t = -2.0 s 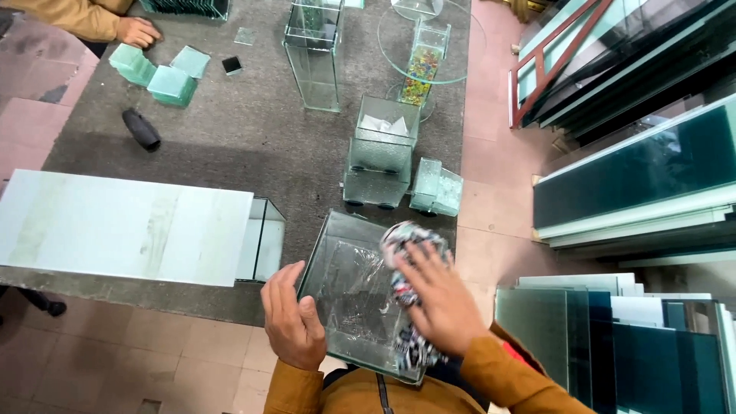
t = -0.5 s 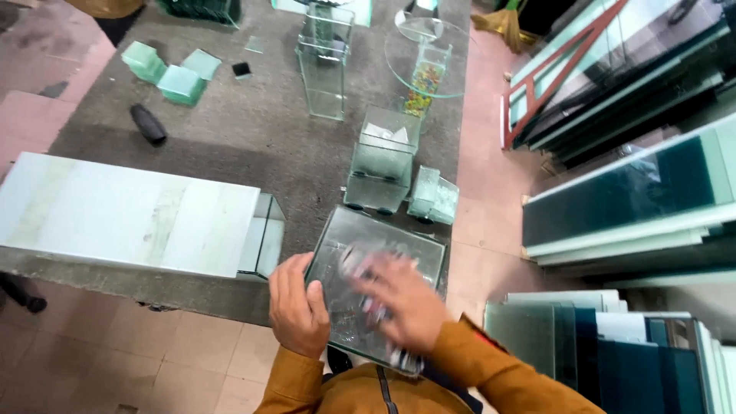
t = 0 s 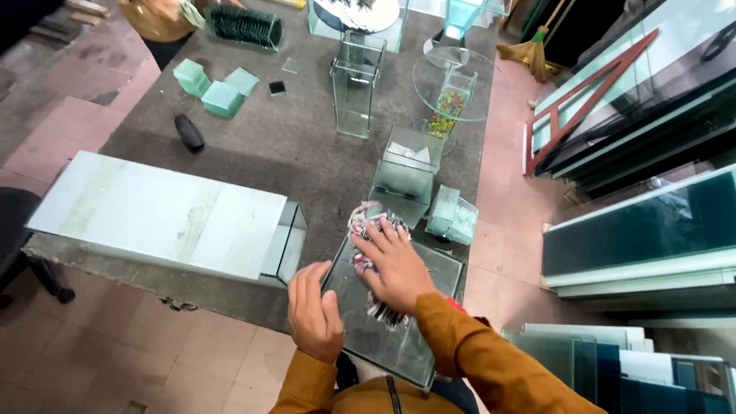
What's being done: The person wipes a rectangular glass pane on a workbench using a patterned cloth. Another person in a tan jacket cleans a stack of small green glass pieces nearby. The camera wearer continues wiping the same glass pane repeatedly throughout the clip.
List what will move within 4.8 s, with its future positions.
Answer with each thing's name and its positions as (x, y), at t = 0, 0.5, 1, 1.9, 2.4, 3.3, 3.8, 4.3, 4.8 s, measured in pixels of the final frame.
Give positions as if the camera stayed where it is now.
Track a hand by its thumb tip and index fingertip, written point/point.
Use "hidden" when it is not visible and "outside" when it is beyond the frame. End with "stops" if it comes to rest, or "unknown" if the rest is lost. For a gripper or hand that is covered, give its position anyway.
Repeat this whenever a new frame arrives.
patterned cloth: (379, 259) (355, 267) (363, 252) (363, 253) (363, 252) (363, 254) (380, 258) (391, 286) (397, 254)
right hand: (356, 268)/(351, 235) (342, 289)/(327, 252) (346, 250)/(344, 216) (346, 249)/(343, 217) (346, 250)/(344, 217) (346, 249)/(344, 218) (378, 271)/(362, 250) (382, 283)/(378, 255) (376, 265)/(372, 227)

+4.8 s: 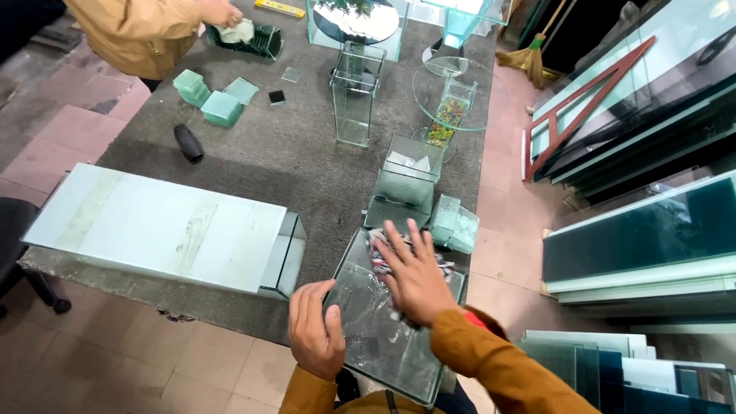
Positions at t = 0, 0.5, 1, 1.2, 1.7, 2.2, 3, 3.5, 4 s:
patterned cloth: (399, 265) (370, 295) (333, 333) (367, 270) (353, 303) (367, 311) (431, 292) (389, 352) (384, 289)
left hand: (329, 306)/(335, 284) (323, 309)/(331, 287) (255, 332)/(264, 304) (251, 341)/(262, 314) (252, 330)/(266, 302) (302, 307)/(316, 289) (347, 298)/(344, 273) (347, 299)/(346, 274) (338, 305)/(339, 277)
right hand: (379, 276)/(374, 238) (371, 296)/(335, 264) (334, 344)/(305, 324) (349, 278)/(340, 239) (355, 312)/(313, 287) (361, 352)/(339, 319) (423, 302)/(418, 264) (376, 374)/(358, 350) (376, 278)/(356, 280)

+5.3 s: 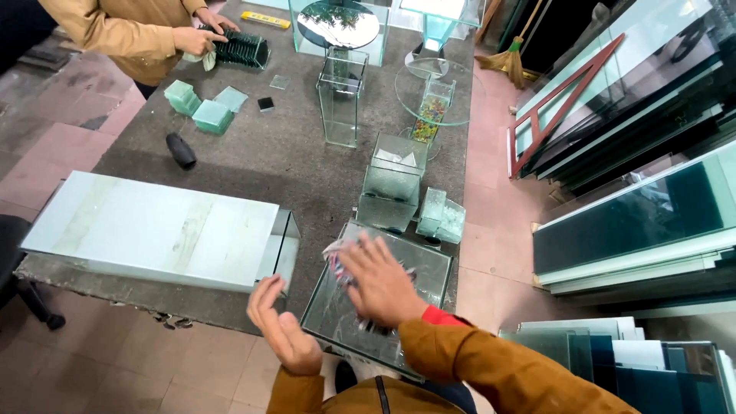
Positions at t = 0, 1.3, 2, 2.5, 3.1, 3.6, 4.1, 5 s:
patterned cloth: (354, 276) (331, 311) (372, 334) (418, 295) (372, 309) (369, 307) (356, 240) (308, 320)
left hand: (280, 316)/(282, 284) (245, 326)/(250, 308) (339, 281)/(338, 268) (344, 282)/(341, 270) (340, 280)/(339, 269) (330, 283)/(331, 267) (322, 289)/(322, 264) (242, 327)/(244, 297)
right hand: (343, 288)/(335, 249) (333, 318)/(300, 293) (376, 361)/(349, 327) (414, 306)/(405, 270) (365, 328)/(349, 293) (364, 328)/(338, 293) (341, 243)/(335, 211) (302, 340)/(286, 315)

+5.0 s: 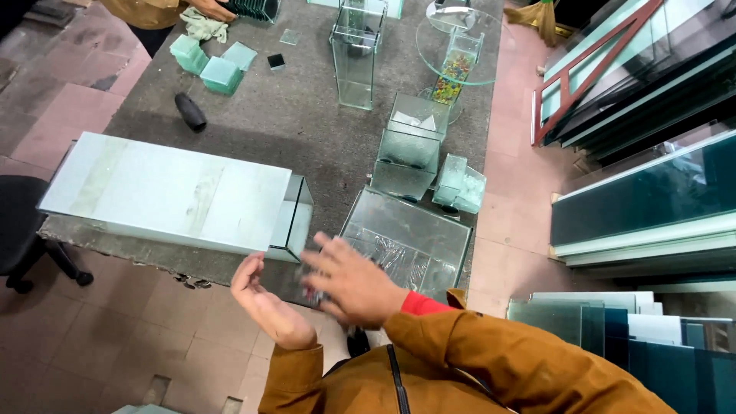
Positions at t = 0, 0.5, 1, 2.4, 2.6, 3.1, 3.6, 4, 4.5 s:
patterned cloth: (322, 287) (339, 284) (404, 230) (433, 228) (385, 299) (388, 241) (367, 217) (340, 235) (360, 270)
left hand: (256, 295)/(258, 265) (265, 306)/(267, 277) (300, 295)/(316, 266) (353, 253)/(358, 238) (350, 257)/(354, 239) (346, 260)/(348, 239) (342, 264)/(339, 236) (340, 266)/(336, 236) (338, 271)/(336, 241)
right hand: (316, 308)/(300, 282) (343, 288)/(304, 283) (394, 238)/(387, 204) (428, 248)/(420, 216) (384, 331)/(362, 298) (378, 262)/(359, 233) (351, 252)/(334, 225) (333, 254)/(316, 231) (363, 281)/(326, 251)

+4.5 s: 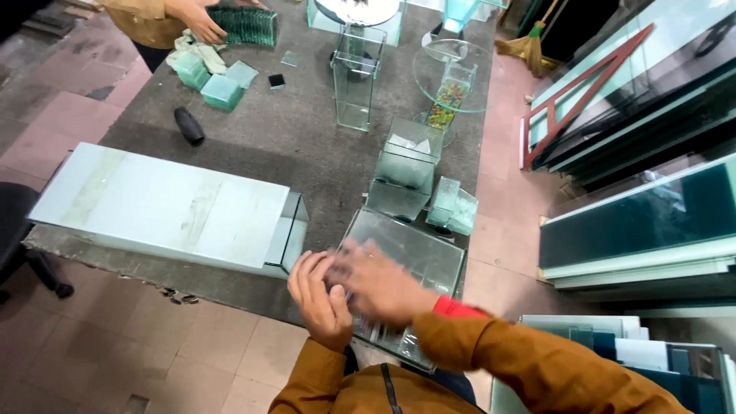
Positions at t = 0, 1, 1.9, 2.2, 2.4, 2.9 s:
patterned cloth: (354, 287) (343, 250) (370, 240) (377, 263) (369, 294) (391, 257)
left hand: (333, 289)/(332, 259) (325, 289)/(328, 263) (274, 318)/(274, 295) (273, 313)/(274, 291) (304, 308)/(306, 290) (350, 271)/(353, 253)
right hand: (356, 299)/(320, 268) (332, 248)/(320, 224) (357, 237)/(357, 203) (384, 273)/(352, 245) (378, 315)/(339, 275) (405, 284)/(372, 242)

